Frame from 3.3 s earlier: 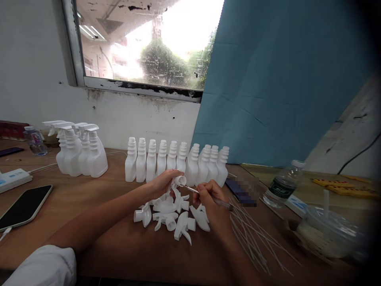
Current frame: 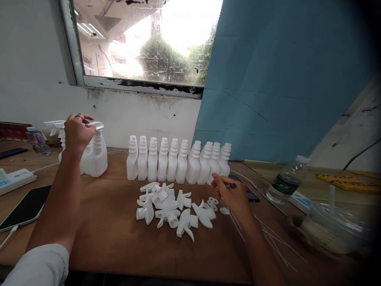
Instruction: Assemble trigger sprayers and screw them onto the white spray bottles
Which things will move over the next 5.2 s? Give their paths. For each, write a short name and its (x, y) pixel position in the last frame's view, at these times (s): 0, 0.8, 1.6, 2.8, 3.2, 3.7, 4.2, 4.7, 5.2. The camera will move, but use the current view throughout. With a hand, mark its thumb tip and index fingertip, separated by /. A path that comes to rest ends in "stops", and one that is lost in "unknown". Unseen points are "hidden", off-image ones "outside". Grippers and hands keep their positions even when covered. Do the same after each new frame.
awl with clear handle: (229, 185) (220, 205) hidden (213, 179) (286, 176) (295, 182) (254, 182) (260, 180) (261, 181)
white ribbed-neck bottle: (98, 156) (190, 247) (188, 235) (183, 242) (157, 257) (103, 153) (120, 156) (122, 158) (124, 158)
white trigger sprayer head: (95, 126) (197, 183) hidden (259, 194) (350, 186) (327, 169) (241, 173) (248, 166) (249, 166)
thin white dip tube: hidden hidden hidden hidden (253, 213) (266, 235) hidden hidden hidden
left hand: (95, 125)/(93, 120) (193, 169)/(179, 169) (217, 225)/(206, 207) (209, 243)/(203, 230) (197, 262)/(189, 238) (101, 132)/(102, 128) (125, 151)/(126, 145) (128, 155)/(130, 145) (138, 196)/(140, 169)
right hand: (212, 173)/(213, 188) (197, 202)/(188, 200) unknown

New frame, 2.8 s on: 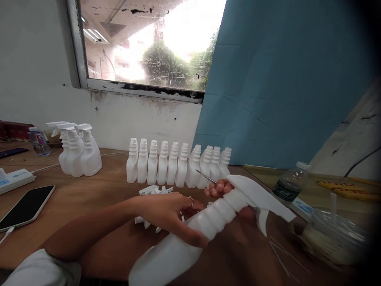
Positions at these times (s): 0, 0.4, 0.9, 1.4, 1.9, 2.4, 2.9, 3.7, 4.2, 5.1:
awl with clear handle: (213, 182) (286, 181) (296, 187) (254, 186) (260, 184) (261, 185) (257, 185) (242, 209) (220, 209) (222, 205)
white ribbed-neck bottle: (182, 246) (155, 261) (104, 153) (120, 157) (122, 160) stops
white trigger sprayer head: (259, 199) (350, 192) (327, 174) (241, 177) (248, 170) (249, 170) (243, 170) (174, 178) (176, 186) (177, 187)
thin white dip tube: hidden (253, 218) (266, 241) hidden hidden hidden hidden hidden hidden hidden
left hand: (208, 247)/(202, 234) (196, 267)/(188, 242) (102, 133)/(103, 129) (125, 152)/(127, 147) (128, 156)/(130, 146) (138, 199)/(140, 171) (156, 224)/(163, 198) (179, 164)/(178, 175) (184, 175)/(181, 184) (186, 177)/(180, 187)
right hand: (244, 206)/(225, 191) (284, 201)/(257, 178) (309, 174)/(296, 181) (242, 181)/(242, 180) (248, 173)/(248, 172) (247, 173)/(247, 174) (244, 173)/(244, 175) (237, 191)/(217, 183) (198, 194)/(201, 201) (201, 189)/(204, 202)

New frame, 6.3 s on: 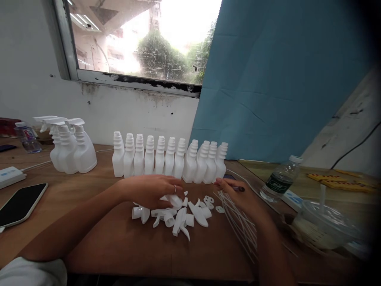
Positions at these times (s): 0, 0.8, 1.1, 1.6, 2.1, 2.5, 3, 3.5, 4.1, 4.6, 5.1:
awl with clear handle: (235, 188) (231, 185) (232, 185) (234, 183) (232, 183) (232, 186) (229, 209) (233, 193) (224, 190) (221, 191) (219, 191)
white trigger sprayer head: (174, 200) (179, 197) (173, 186) (173, 186) (173, 186) (173, 186) hidden hidden hidden hidden hidden
white ribbed-neck bottle: (85, 152) (85, 152) (85, 152) (85, 152) (82, 152) (76, 165) (187, 247) (175, 241) (176, 234) (178, 235) (179, 235)
white trigger sprayer head: (76, 122) (76, 122) (76, 122) (76, 122) (72, 123) (87, 109) (202, 196) (214, 177) (213, 171) (213, 173) (211, 173)
left hand: (172, 207)/(184, 203) (172, 197)/(176, 195) (167, 178)/(164, 178) (72, 120)/(67, 115) (78, 126)/(75, 124) (88, 108)/(82, 99) (189, 192)/(184, 186) (203, 229)/(202, 210) (209, 228)/(200, 204) (208, 230)/(200, 207) (209, 232)/(198, 215)
right hand: (217, 179)/(214, 187) (214, 177)/(213, 187) (215, 178)/(214, 186) (217, 175)/(218, 185) (216, 175)/(217, 187) (215, 178)/(215, 181) (203, 212)/(194, 206) (212, 189)/(209, 190) (207, 181)/(203, 182) (206, 182)/(201, 182) (204, 182)/(202, 183)

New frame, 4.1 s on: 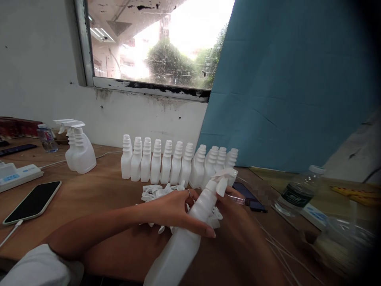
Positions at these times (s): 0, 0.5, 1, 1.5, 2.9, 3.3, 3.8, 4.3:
white ribbed-neck bottle: (182, 242) (184, 244) (186, 245) (186, 245) (187, 248) (188, 249) (190, 250) (191, 250)
white trigger sprayer head: (223, 179) (222, 181) (220, 180) (218, 180) (222, 184) (222, 184) (223, 186) (232, 187)
left hand: (218, 240)/(208, 213) (217, 242)/(208, 216) (218, 244)/(206, 225) (218, 244)/(204, 228) (218, 249)/(206, 231) (216, 251)/(206, 233) (214, 259)/(207, 232) (218, 254)/(207, 239)
right hand: (216, 189)/(212, 190) (215, 190)/(209, 189) (213, 190)/(210, 191) (214, 190)/(209, 189) (213, 193)/(211, 193) (214, 192)/(213, 194) (213, 194)/(213, 194) (226, 197)/(208, 193)

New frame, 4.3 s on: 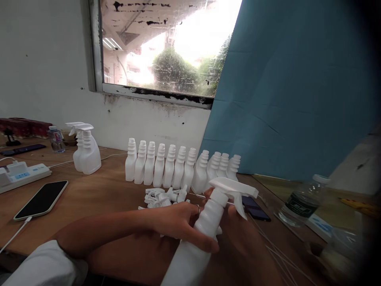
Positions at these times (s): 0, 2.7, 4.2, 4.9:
awl with clear handle: (229, 203) hidden (230, 215) (248, 211)
white ribbed-neck bottle: (193, 252) (122, 160) stops
white trigger sprayer head: (233, 191) hidden (181, 195) (182, 196)
left hand: (219, 255)/(209, 242) (128, 143)/(116, 136) (190, 187)/(187, 186) (191, 188)/(188, 188)

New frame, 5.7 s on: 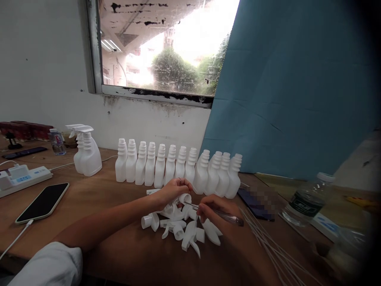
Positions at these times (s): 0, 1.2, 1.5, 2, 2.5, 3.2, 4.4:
awl with clear handle: (223, 214) (216, 223) (236, 208) (244, 204) (239, 204) (236, 203) (232, 218)
white trigger sprayer head: (183, 201) (180, 197) (181, 192) (181, 204) hidden hidden hidden
white spray bottle with trigger: (90, 154) (90, 154) (90, 154) (90, 154) (90, 154) (90, 154) (196, 242)
small white ring gasket: hidden hidden (207, 192) (208, 203) (208, 203) (208, 203) hidden
left hand: (192, 192)/(192, 190) (191, 187)/(189, 192) (184, 190)/(185, 186) (188, 209)/(193, 203) (172, 167)/(170, 170) (87, 132)/(80, 129) (201, 191)/(192, 185)
right hand: (202, 204)/(202, 213) (197, 206)/(185, 199) (214, 196)/(207, 197) (223, 191)/(219, 199) (219, 193)/(218, 204) (217, 194)/(217, 205) (202, 213)/(198, 202)

